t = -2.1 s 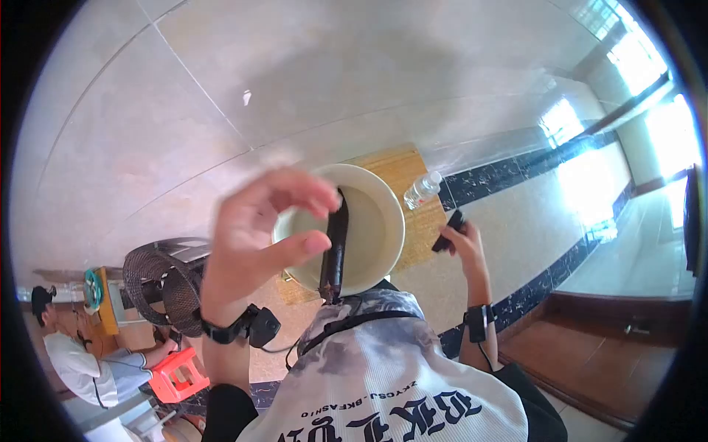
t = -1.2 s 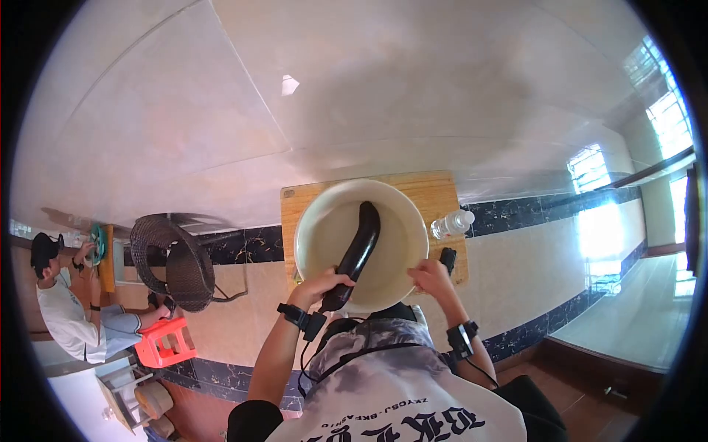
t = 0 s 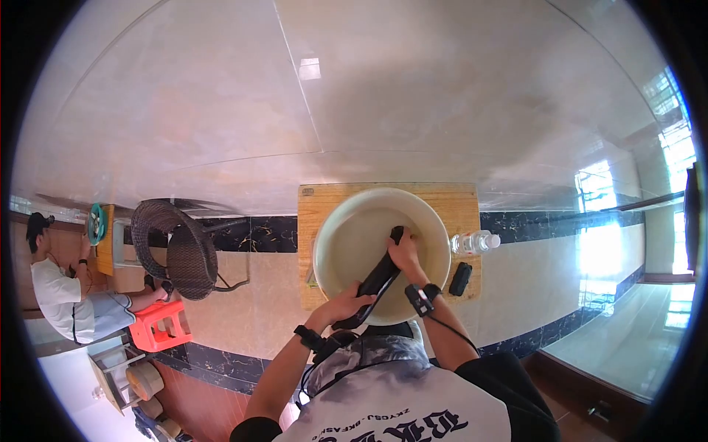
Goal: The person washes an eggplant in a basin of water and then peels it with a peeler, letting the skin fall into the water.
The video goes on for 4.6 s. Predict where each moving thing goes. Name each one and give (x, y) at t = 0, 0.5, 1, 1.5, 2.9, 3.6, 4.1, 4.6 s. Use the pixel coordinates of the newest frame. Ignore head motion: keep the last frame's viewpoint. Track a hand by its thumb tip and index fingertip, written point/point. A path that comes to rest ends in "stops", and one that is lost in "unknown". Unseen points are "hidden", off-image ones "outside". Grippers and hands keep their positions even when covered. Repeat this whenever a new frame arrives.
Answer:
long dark purple eggplant: (378, 280) (379, 279) (379, 280) (380, 283) (383, 281) (386, 278) (388, 281) (404, 275)
left hand: (375, 297)/(366, 291) (374, 291)/(367, 287) (369, 285)/(368, 283) (367, 284)/(368, 286) (380, 286)/(373, 288) (386, 287)/(375, 286) (385, 307)/(374, 286) (387, 309)/(384, 278)
right hand: (391, 234)/(406, 228) (391, 236)/(406, 228) (393, 236)/(407, 232) (395, 240)/(412, 239) (385, 259)/(413, 251) (388, 257)/(407, 262) (394, 261)/(396, 258) (413, 267)/(419, 255)

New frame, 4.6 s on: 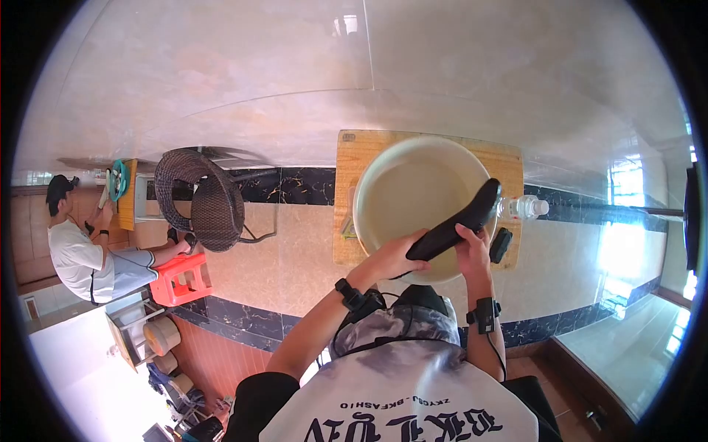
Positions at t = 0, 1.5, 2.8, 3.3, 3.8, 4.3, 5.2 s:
left hand: (430, 268)/(428, 233) (405, 240)/(409, 224) (399, 238)/(404, 226) (401, 239)/(407, 225) (395, 237)/(400, 223) (391, 237)/(396, 223) (398, 234)/(401, 216)
right hand: (460, 224)/(466, 213) (457, 230)/(479, 217) (459, 229)/(478, 219) (457, 229)/(479, 218) (457, 229)/(477, 218) (458, 231)/(476, 221) (458, 237)/(480, 225)

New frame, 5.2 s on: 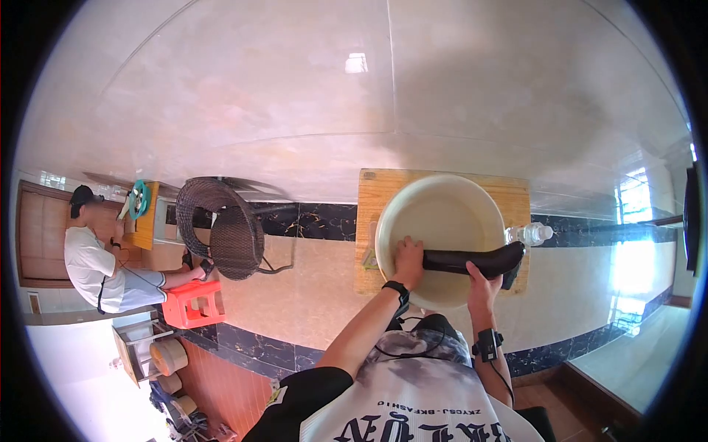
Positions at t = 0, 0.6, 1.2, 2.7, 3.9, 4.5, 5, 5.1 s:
left hand: (415, 264)/(418, 247) (415, 263)/(419, 248) (413, 265)/(416, 253) (415, 268)/(418, 252) (432, 275)/(436, 249) (426, 272)/(432, 251) (421, 263)/(424, 254) (421, 262)/(424, 252)

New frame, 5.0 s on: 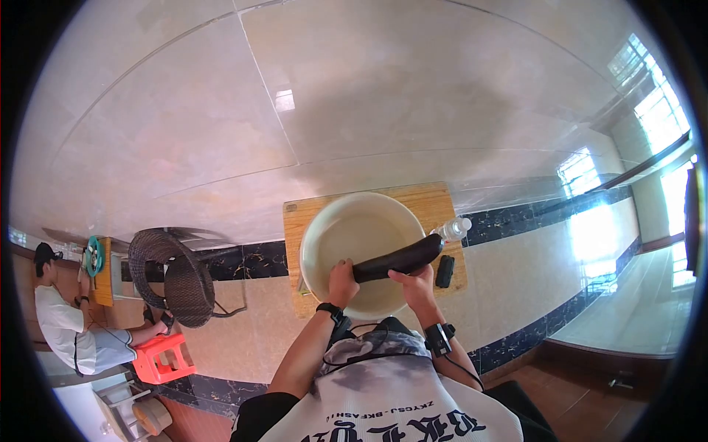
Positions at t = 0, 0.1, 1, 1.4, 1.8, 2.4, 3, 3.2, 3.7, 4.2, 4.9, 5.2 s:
long dark purple eggplant: (393, 263) (392, 263) (398, 267) (397, 264) (393, 260) (347, 252) (362, 265) (381, 265) (384, 274) stops
left hand: (351, 279)/(351, 270) (351, 278)/(351, 268) (353, 281)/(357, 273) (360, 284)/(360, 267) (367, 282)/(367, 261) (379, 284)/(373, 265) (381, 296)/(380, 294) (376, 279)/(369, 269) (385, 288)/(389, 266) (342, 274)/(343, 263) (394, 288)/(398, 263) (394, 288)/(397, 263)
right hand: (390, 273)/(400, 253) (391, 274)/(401, 255) (409, 272)/(418, 256) (403, 271)/(412, 254) (389, 273)/(399, 253) (368, 299)/(372, 266) (414, 276)/(410, 262) (428, 269)/(425, 255) (424, 281)/(424, 260) (426, 281)/(429, 262) (426, 272)/(431, 260) (426, 273)/(428, 259)

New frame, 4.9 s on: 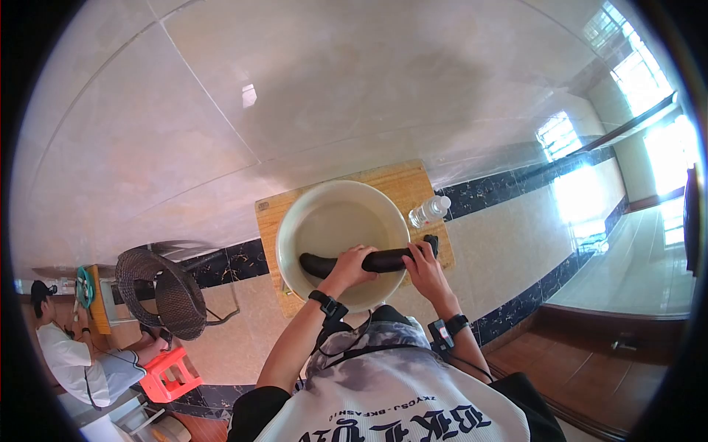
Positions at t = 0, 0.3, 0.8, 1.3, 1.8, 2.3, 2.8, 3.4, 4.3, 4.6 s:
right hand: (406, 259)/(410, 245) (406, 260)/(408, 244) (410, 262)/(406, 246) (410, 260)/(405, 248) (413, 259)/(406, 246) (416, 257)/(410, 246) (401, 272)/(401, 257) (403, 247)/(399, 251) (410, 255)/(411, 269) (407, 261)/(405, 277)

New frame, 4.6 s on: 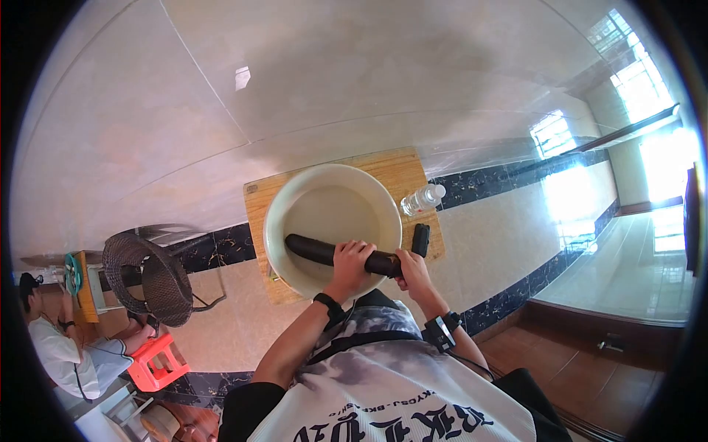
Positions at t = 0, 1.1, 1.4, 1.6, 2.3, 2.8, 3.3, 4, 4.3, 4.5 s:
right hand: (399, 249)/(396, 266) (397, 255)/(395, 266) (394, 255)/(395, 265) (390, 257)/(395, 254) (390, 265)/(396, 257) (396, 269)/(400, 266) (402, 259)/(395, 252) stops

